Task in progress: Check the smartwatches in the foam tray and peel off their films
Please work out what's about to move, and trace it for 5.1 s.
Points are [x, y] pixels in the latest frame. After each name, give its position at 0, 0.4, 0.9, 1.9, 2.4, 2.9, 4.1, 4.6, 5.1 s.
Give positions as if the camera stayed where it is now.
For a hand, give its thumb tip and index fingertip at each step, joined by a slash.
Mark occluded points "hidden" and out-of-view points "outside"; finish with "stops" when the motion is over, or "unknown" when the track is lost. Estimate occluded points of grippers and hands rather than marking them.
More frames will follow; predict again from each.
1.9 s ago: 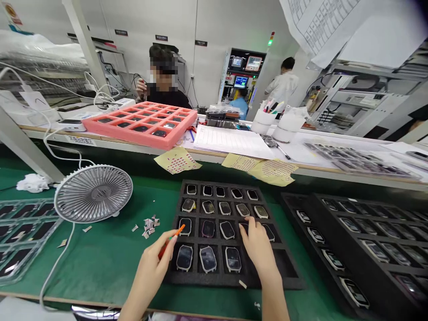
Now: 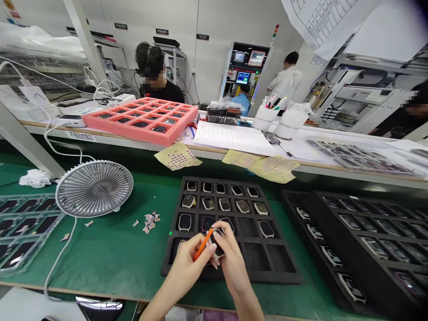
orange pry stick: [203, 244] [155, 224] [153, 221] [225, 244] [224, 244] [173, 231] [225, 256] [223, 256] [203, 251]
smartwatch with dark screen: [218, 243] [250, 222] [246, 227] stops
smartwatch with dark screen: [266, 229] [266, 228] [265, 227] [234, 239] [230, 241] [255, 227] [268, 228] stops
smartwatch with dark screen: [232, 254] [232, 254] [232, 254] [232, 254] [232, 254] [232, 254] [232, 250] [229, 250] [221, 250]
left hand: [216, 242]/[211, 256] [161, 225]/[159, 232] [155, 221]/[157, 221] [221, 246]/[222, 268] [221, 247]/[222, 268] [182, 229]/[174, 245] [220, 257]/[222, 282] [221, 257]/[219, 281] [212, 247]/[206, 268]
right hand: [215, 231]/[213, 230] [246, 218]/[245, 219] [264, 224]/[264, 223] [231, 225]/[232, 231] [226, 227]/[225, 231] [255, 224]/[256, 222] [231, 236]/[228, 240] [228, 234]/[226, 242] [226, 238]/[223, 237]

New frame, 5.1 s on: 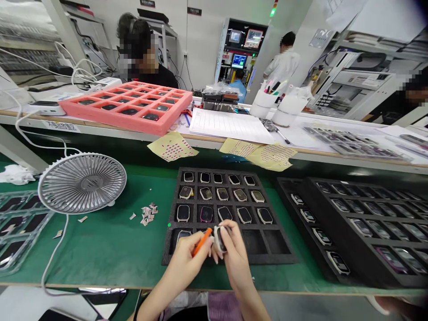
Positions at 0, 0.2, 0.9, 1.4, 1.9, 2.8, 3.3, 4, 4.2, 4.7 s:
orange pry stick: [202, 242] [156, 221] [187, 242] [208, 244] [209, 246] [208, 243] [211, 248] [142, 227] [141, 223] [144, 235]
smartwatch with dark screen: [220, 239] [233, 237] hidden hidden hidden [233, 242] stops
smartwatch with dark screen: [206, 239] [206, 239] [208, 239] [213, 238] [215, 239] [215, 238] [216, 243] [216, 236] [205, 242] [208, 244]
smartwatch with dark screen: [183, 238] [183, 238] [183, 238] [183, 238] [183, 238] [183, 238] [183, 238] [183, 238] [183, 238] [174, 246]
left hand: [212, 237]/[206, 257] [166, 219]/[163, 232] [185, 247]/[191, 258] [203, 248]/[204, 268] [204, 248]/[207, 268] [208, 247]/[216, 263] [211, 250]/[217, 269] [156, 222]/[152, 237] [149, 217]/[144, 227] [148, 234]/[153, 233]
right hand: [225, 227]/[221, 227] [228, 231]/[226, 231] [207, 235]/[204, 231] [213, 225]/[212, 229] [213, 225]/[212, 229] [212, 226]/[210, 224] [213, 230]/[211, 233] [212, 226]/[211, 227] [201, 234]/[199, 233] [174, 249]/[169, 240]

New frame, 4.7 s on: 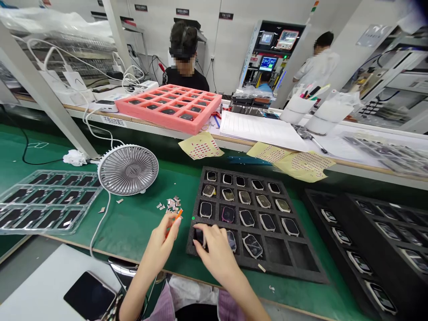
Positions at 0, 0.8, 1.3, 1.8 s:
orange pry stick: [175, 221] [216, 240] [200, 235] [166, 219]
smartwatch with dark screen: [199, 236] [221, 235] [214, 234] [205, 235]
left hand: [179, 220]/[181, 221] [216, 242]/[214, 261] [210, 232]/[206, 246] [173, 218]/[170, 215]
right hand: [198, 239]/[193, 230] [218, 222]/[215, 220] [216, 223]/[213, 220] [205, 241]/[204, 230]

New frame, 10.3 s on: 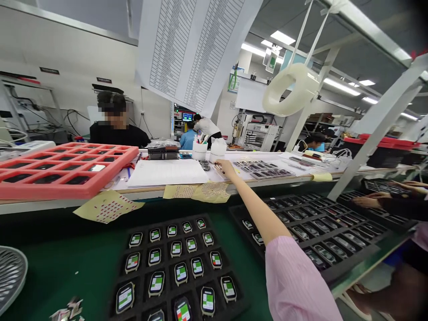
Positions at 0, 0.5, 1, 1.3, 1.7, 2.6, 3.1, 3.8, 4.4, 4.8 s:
orange pry stick: hidden hidden [204, 234] [216, 231] [179, 238] [158, 236] [177, 237] [177, 242] stops
black pen: [220, 167] [210, 178] stops
black foam tray of lit watches: [177, 270] [177, 270] [177, 270] [184, 283] [182, 297] stops
smartwatch with lit screen: [136, 239] [136, 239] [136, 239] [136, 239] [134, 250] [137, 249] [148, 249] [152, 259] stops
smartwatch with lit screen: [154, 235] [154, 235] [154, 235] [154, 235] [154, 235] [151, 245] [168, 244] [167, 253] stops
right hand: [216, 164]/[214, 164] [180, 261]/[169, 255] [195, 240]/[194, 240] [207, 232]/[210, 229] [173, 245]/[171, 242] [151, 235]/[148, 240] [169, 249]/[167, 239] [169, 251]/[166, 244] stops

